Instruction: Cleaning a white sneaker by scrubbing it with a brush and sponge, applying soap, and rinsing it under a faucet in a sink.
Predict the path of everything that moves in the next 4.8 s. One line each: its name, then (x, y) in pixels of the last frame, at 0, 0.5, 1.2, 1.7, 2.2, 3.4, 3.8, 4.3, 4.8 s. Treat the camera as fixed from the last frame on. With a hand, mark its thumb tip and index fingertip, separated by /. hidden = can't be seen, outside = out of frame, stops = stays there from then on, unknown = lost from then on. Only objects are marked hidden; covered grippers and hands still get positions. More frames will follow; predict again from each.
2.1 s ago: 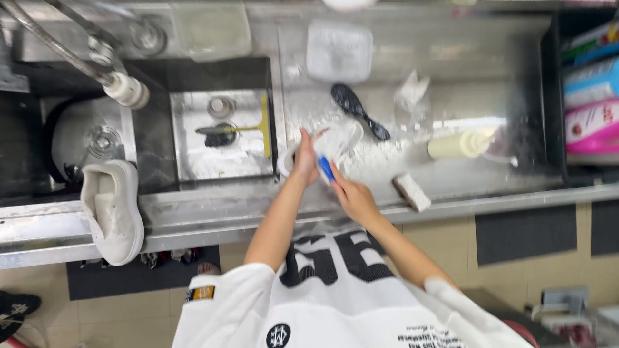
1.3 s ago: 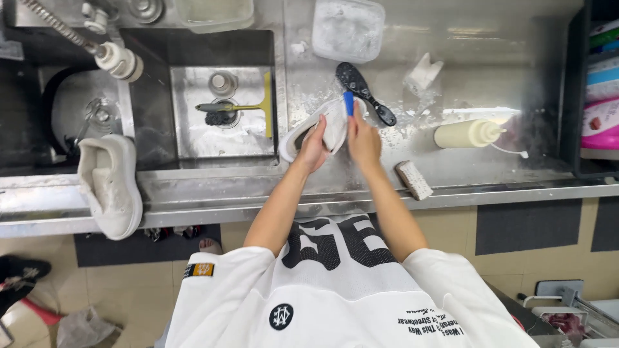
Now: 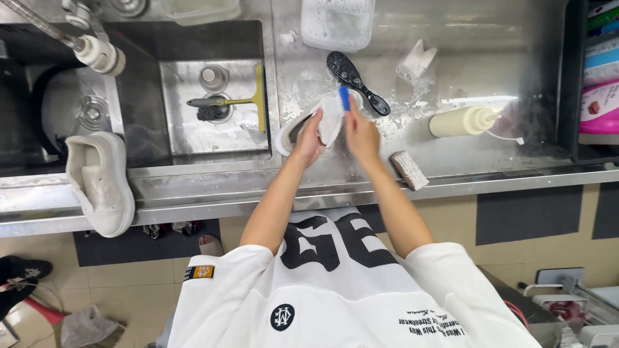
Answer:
blue and red scrub brush: (345, 101) (348, 22) (351, 103) (335, 106) (331, 102) (332, 99) (350, 34) (346, 110) (352, 109)
left hand: (325, 106)/(335, 106) (312, 107)/(313, 106) (316, 109)/(323, 110) (325, 109)/(326, 107) (307, 105)/(325, 102) (311, 100)/(327, 103) (309, 106)/(329, 109) (307, 94)/(327, 102) (329, 114)/(335, 115)
right hand: (346, 116)/(349, 95) (350, 29)/(354, 10) (349, 121)/(358, 100) (337, 119)/(338, 113) (334, 118)/(338, 97) (333, 121)/(337, 108) (352, 46)/(355, 28) (346, 126)/(354, 107) (354, 123)/(356, 101)

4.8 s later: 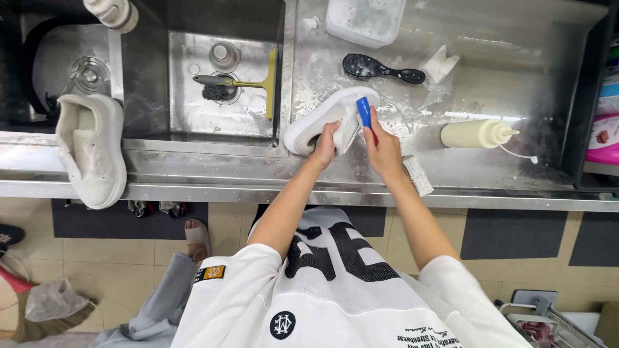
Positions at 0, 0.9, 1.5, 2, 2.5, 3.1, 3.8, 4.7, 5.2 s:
white sneaker: (329, 120) (326, 128) (327, 115) (335, 111) (339, 122) (339, 125) (339, 130) (307, 111) (309, 112)
blue and red scrub brush: (366, 116) (386, 52) (370, 97) (402, 15) (344, 101) (338, 101) (337, 141) (372, 45) (341, 123)
left hand: (340, 117)/(345, 119) (326, 123)/(336, 142) (319, 110)/(340, 106) (348, 136)/(332, 99) (346, 148)/(346, 117) (342, 141)/(341, 100) (339, 150)/(335, 135) (334, 149)/(329, 105) (330, 127)/(336, 88)
right hand: (366, 130)/(370, 108) (387, 64)/(393, 45) (373, 113)/(378, 92) (405, 27)/(413, 11) (348, 115)/(349, 97) (337, 123)/(342, 103) (339, 159)/(344, 136) (375, 55)/(379, 40) (338, 136)/(342, 122)

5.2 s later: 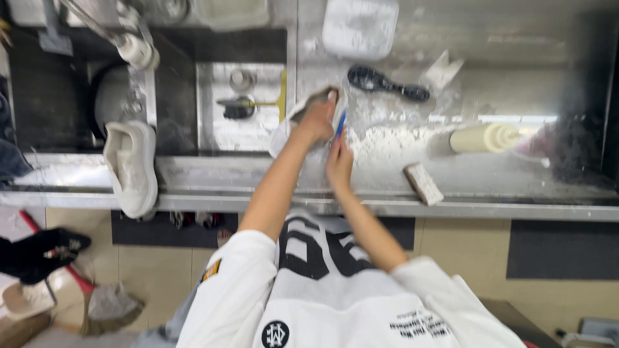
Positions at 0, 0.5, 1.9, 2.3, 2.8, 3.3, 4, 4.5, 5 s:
white sneaker: (308, 119) (302, 116) (305, 110) (303, 110) (317, 99) (311, 93) (321, 101) (326, 102) (330, 103)
blue and red scrub brush: (340, 127) (352, 91) (345, 123) (353, 96) (355, 39) (348, 125) (350, 118) (354, 157) (336, 115)
left hand: (328, 132)/(332, 94) (328, 132)/(337, 100) (331, 133)/(337, 115) (331, 132)/(338, 114) (331, 131)/(343, 126) (340, 138)/(340, 108) (347, 148)/(347, 129) (346, 155)/(338, 142) (347, 158)/(338, 143)
right hand: (338, 139)/(342, 126) (352, 103)/(357, 89) (342, 139)/(346, 120) (355, 109)/(359, 91) (365, 55)/(357, 48) (349, 142)/(356, 122) (351, 134)/(357, 114) (357, 170)/(359, 151) (341, 130)/(341, 109)

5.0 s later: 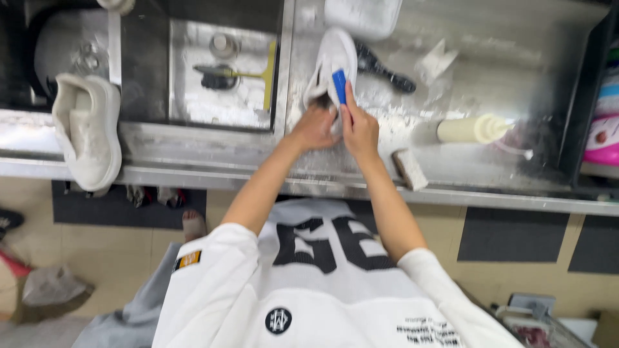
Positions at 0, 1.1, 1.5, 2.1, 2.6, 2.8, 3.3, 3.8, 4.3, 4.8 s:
white sneaker: (332, 77) (333, 81) (328, 83) (325, 96) (312, 104) (314, 108) (314, 109) (319, 109) (316, 106) (316, 113)
blue and red scrub brush: (340, 90) (342, 78) (363, 39) (367, 58) (358, 79) (354, 78) (323, 106) (327, 98) (342, 81) (363, 82)
left hand: (345, 138)/(336, 121) (331, 124)/(330, 90) (330, 131)/(328, 99) (309, 147)/(322, 130) (324, 113)/(313, 120) (338, 117)/(326, 116) (304, 91)/(327, 92) (312, 88)/(333, 95) (304, 86)/(330, 86) (324, 112)/(324, 108)
right hand: (343, 107)/(346, 84) (337, 111)/(339, 97) (349, 87)/(354, 63) (362, 78)/(366, 59) (349, 97)/(355, 79) (350, 96)/(355, 79) (327, 132)/(330, 110) (331, 127)/(329, 111) (339, 103)/(340, 86) (362, 103)/(361, 107)

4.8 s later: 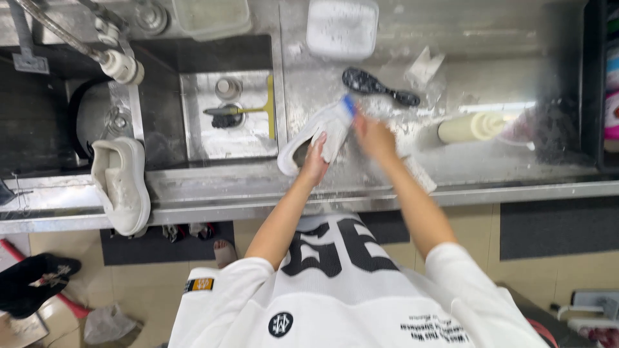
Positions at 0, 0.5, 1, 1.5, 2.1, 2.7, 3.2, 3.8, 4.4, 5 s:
white sneaker: (317, 136) (320, 138) (317, 136) (318, 137) (324, 143) (325, 146) (327, 146) (319, 143) (319, 121) (328, 106)
blue and red scrub brush: (350, 107) (360, 102) (336, 136) (366, 146) (367, 156) stops
black long-handled brush: (378, 87) (378, 87) (378, 87) (378, 87) (378, 87) (378, 87) (378, 87) (370, 86) (352, 34) (311, 118)
white shoe insole: hidden hidden hidden hidden hidden hidden (346, 142) (442, 179) stops
left hand: (324, 135)/(324, 130) (329, 145)/(330, 139) (312, 119)/(325, 115) (325, 140)/(339, 103) (299, 122)/(290, 115) (311, 164)/(316, 121) (319, 165)/(312, 122) (323, 155)/(293, 131) (272, 125)/(284, 114) (282, 95)/(300, 89)
right hand: (357, 123)/(358, 125) (363, 114)/(363, 100) (337, 149)/(340, 129) (371, 158)/(375, 141) (352, 136)/(347, 134) (339, 152)/(340, 137) (378, 137)/(386, 122) (389, 105)/(395, 85) (369, 56)/(370, 39) (320, 157)/(318, 125)

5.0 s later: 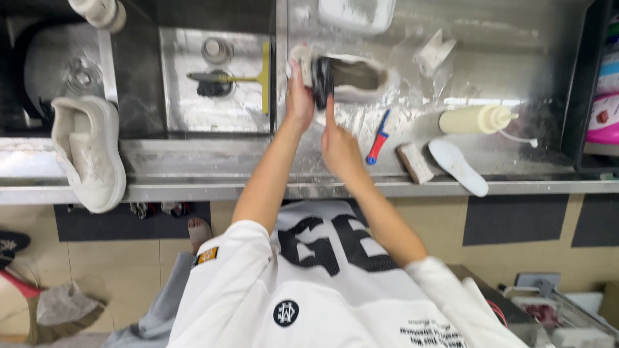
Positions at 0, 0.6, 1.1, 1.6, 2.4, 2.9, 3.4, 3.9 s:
white sneaker: (340, 77) (331, 70) (350, 76) (347, 84) (349, 93) (338, 86) (339, 90) (322, 90)
black long-handled brush: (324, 89) (342, 53) (321, 48) (314, 77) (323, 62) (332, 55) (316, 76) (329, 50)
left hand: (292, 59)/(310, 55) (273, 49)/(295, 44) (300, 50)/(313, 58) (295, 47)/(313, 53) (316, 79)/(316, 54) (318, 69)/(302, 36) (324, 83)/(327, 79) (312, 95)/(306, 55)
right hand: (327, 133)/(328, 98) (347, 100)/(351, 64) (321, 93)/(327, 54) (312, 125)/(313, 87) (332, 107)/(326, 69) (345, 103)/(343, 62) (324, 123)/(317, 86) (336, 88)/(332, 54)

